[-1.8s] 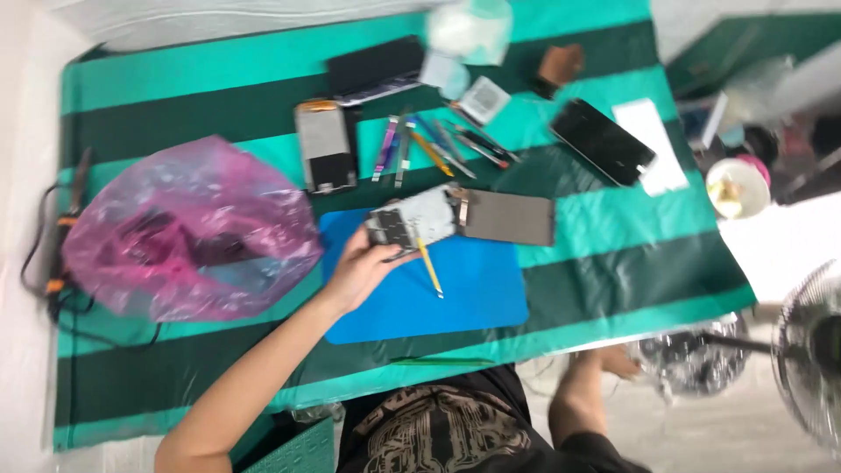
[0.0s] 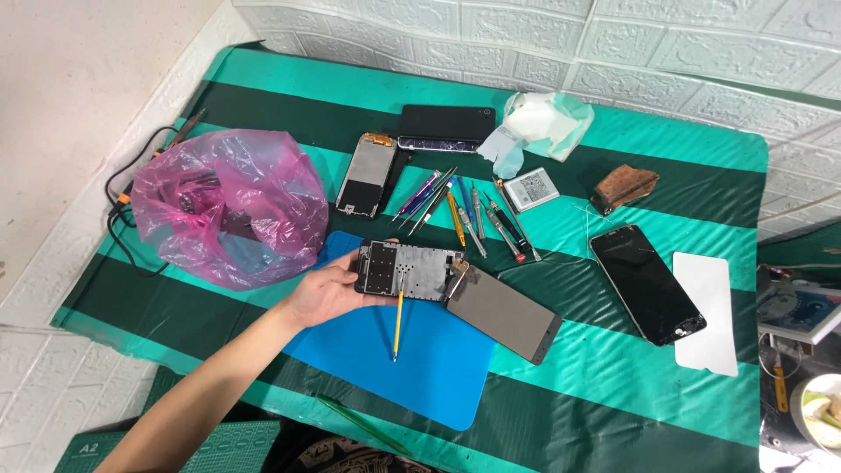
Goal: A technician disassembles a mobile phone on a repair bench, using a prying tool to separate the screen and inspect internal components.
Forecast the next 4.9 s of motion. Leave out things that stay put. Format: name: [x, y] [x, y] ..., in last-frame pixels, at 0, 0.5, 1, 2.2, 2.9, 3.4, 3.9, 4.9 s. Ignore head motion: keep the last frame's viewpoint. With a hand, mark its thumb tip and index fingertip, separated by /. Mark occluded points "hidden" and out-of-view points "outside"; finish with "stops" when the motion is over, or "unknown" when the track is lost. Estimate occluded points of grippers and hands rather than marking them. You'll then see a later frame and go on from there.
opened phone with dangling screen: [407, 272] [406, 257] [384, 264] [393, 269] [401, 274] [382, 281] [371, 291] [377, 289]
thin yellow-handled tool: [398, 322] [398, 322] [398, 322] [398, 322] [431, 350] [515, 330] [478, 348] [495, 342]
left hand: [358, 278]/[392, 246] [371, 275]/[391, 237] [360, 276]/[378, 249] [371, 286]/[391, 248] [375, 287]/[390, 244] [360, 292]/[378, 262] [358, 290]/[372, 277] [350, 293]/[371, 280]

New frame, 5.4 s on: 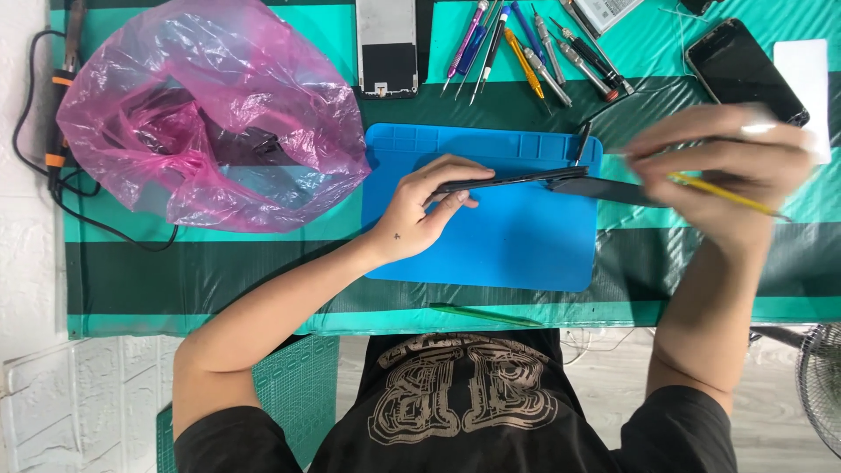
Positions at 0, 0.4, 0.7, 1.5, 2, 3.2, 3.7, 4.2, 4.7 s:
thin yellow-handled tool: [720, 193] [680, 203] [542, 244] [519, 264] [517, 265] [515, 280] [520, 284] [525, 279] [527, 286]
left hand: [468, 193]/[490, 175] [469, 193]/[490, 175] [463, 187]/[492, 173] [462, 194]/[497, 181] [463, 193]/[495, 183] [463, 195]/[495, 180] [458, 201]/[494, 172] [450, 194]/[494, 168] [451, 195]/[495, 167]
right hand: [624, 156]/[637, 167] [601, 185]/[614, 187] [496, 231]/[499, 233] [472, 226]/[472, 231] [474, 225]/[469, 229] [469, 220]/[467, 227] [469, 221]/[469, 224] [474, 217]/[468, 221] [466, 221]/[467, 226]

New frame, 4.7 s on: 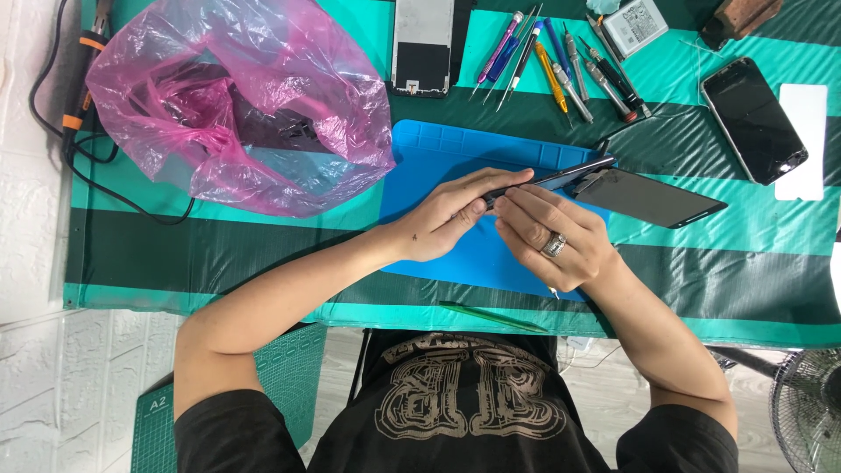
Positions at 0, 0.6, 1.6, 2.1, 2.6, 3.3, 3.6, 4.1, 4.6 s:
opened phone with dangling screen: [548, 180] [554, 177] [554, 184] [551, 183] [546, 197] [561, 206] [557, 198] [554, 185] [548, 184]
thin yellow-handled tool: [552, 289] [548, 264] [776, 144] [663, 91] [624, 72] stops
small black tool: [602, 148] [602, 148] [602, 148] [602, 148] [602, 148] [602, 148] [621, 157] [650, 134] [635, 145]
left hand: [481, 196]/[526, 173] [483, 197]/[524, 174] [491, 194]/[526, 172] [490, 193]/[525, 172] [502, 224]/[535, 196] [503, 236]/[540, 215] [501, 225]/[538, 201] [500, 206]/[529, 182] [494, 198]/[527, 175]
right hand: [500, 220]/[497, 226] [503, 213]/[494, 207] [705, 128]/[731, 106] [665, 153]/[648, 114] [629, 182]/[627, 157] [667, 165]/[670, 153] [628, 160]/[621, 148] [664, 149]/[665, 142] [493, 343]/[494, 321]

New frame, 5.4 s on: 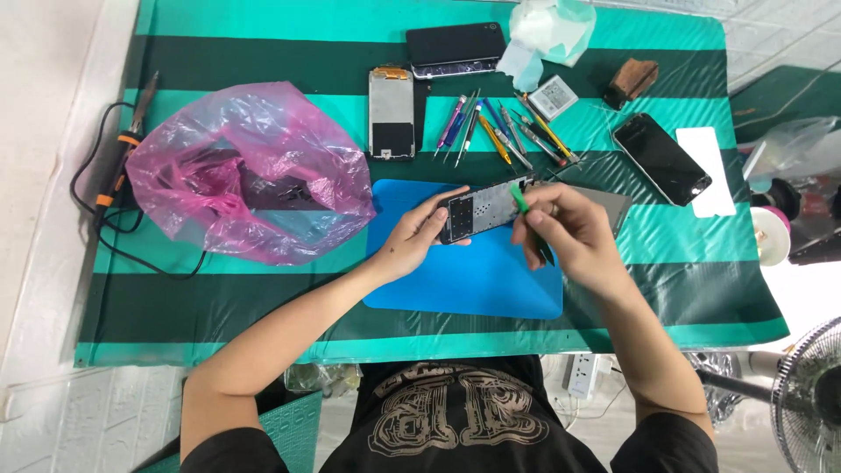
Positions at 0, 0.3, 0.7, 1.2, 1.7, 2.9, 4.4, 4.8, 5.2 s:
opened phone with dangling screen: [486, 210] [481, 210] [487, 212] [497, 208] [495, 204] [500, 207] stops
green plastic spudger: [534, 223] [533, 202] [549, 220] [524, 256] [509, 266] [496, 277] [510, 281] stops
left hand: [445, 210]/[470, 190] [443, 209]/[466, 188] [447, 218]/[469, 198] [453, 220]/[478, 198] [457, 224]/[477, 196] [459, 231]/[479, 203] [456, 226]/[482, 209] stops
right hand: [532, 217]/[515, 209] [535, 193]/[520, 183] [528, 222]/[520, 201] [479, 243]/[488, 243] [463, 241]/[480, 245] [463, 239]/[474, 250] [470, 238]/[483, 250] [466, 241]/[478, 251] [470, 240]/[485, 254]

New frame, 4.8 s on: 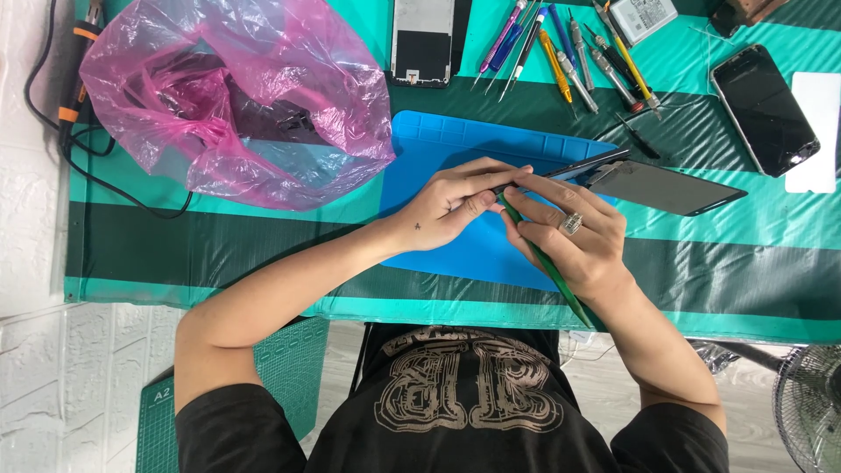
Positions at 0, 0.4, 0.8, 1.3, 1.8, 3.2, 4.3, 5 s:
green plastic spudger: [545, 260] [548, 264] [570, 258] [545, 263] [545, 264] outside outside [624, 472]
right hand: [507, 215]/[521, 229] [513, 216]/[529, 236] [518, 214]/[537, 234] [511, 220]/[523, 237] [511, 218]/[521, 237] outside outside outside

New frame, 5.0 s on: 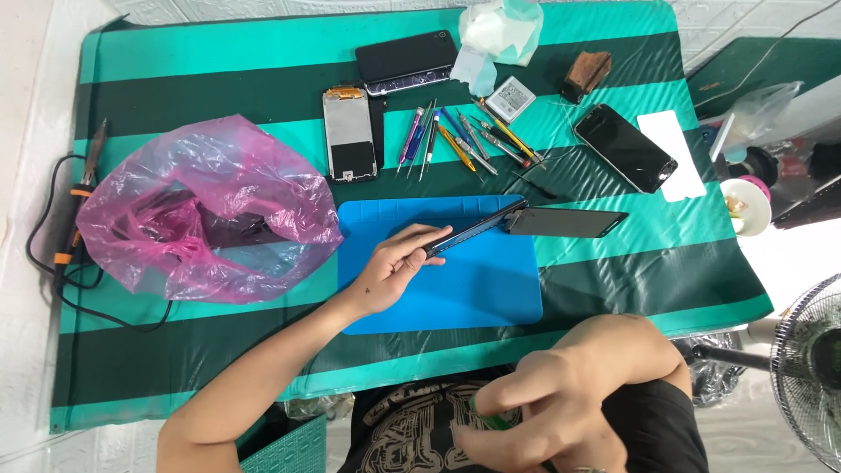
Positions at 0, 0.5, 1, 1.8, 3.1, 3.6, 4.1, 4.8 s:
opened phone with dangling screen: [474, 227] [465, 223] [463, 227] [471, 227] [466, 226] [464, 228] [463, 227] [457, 225]
green plastic spudger: [499, 422] [593, 268] [609, 201] [532, 159] stops
slim metal pry tool: hidden hidden hidden hidden hidden [496, 122] [495, 127] [549, 152]
left hand: [426, 253]/[448, 230] [416, 238]/[438, 216] [422, 243]/[442, 219] [425, 250]/[446, 223] [422, 241]/[446, 221] [420, 242]/[444, 222] [418, 243]/[442, 224] [416, 241]/[438, 213]
right hand: [519, 462]/outside [558, 238]/[538, 221] [592, 162]/[561, 179] [581, 165]/[584, 137] [580, 144]/[586, 148] [513, 128]/[514, 123] [505, 140]/[507, 129] [528, 162]/[534, 155]

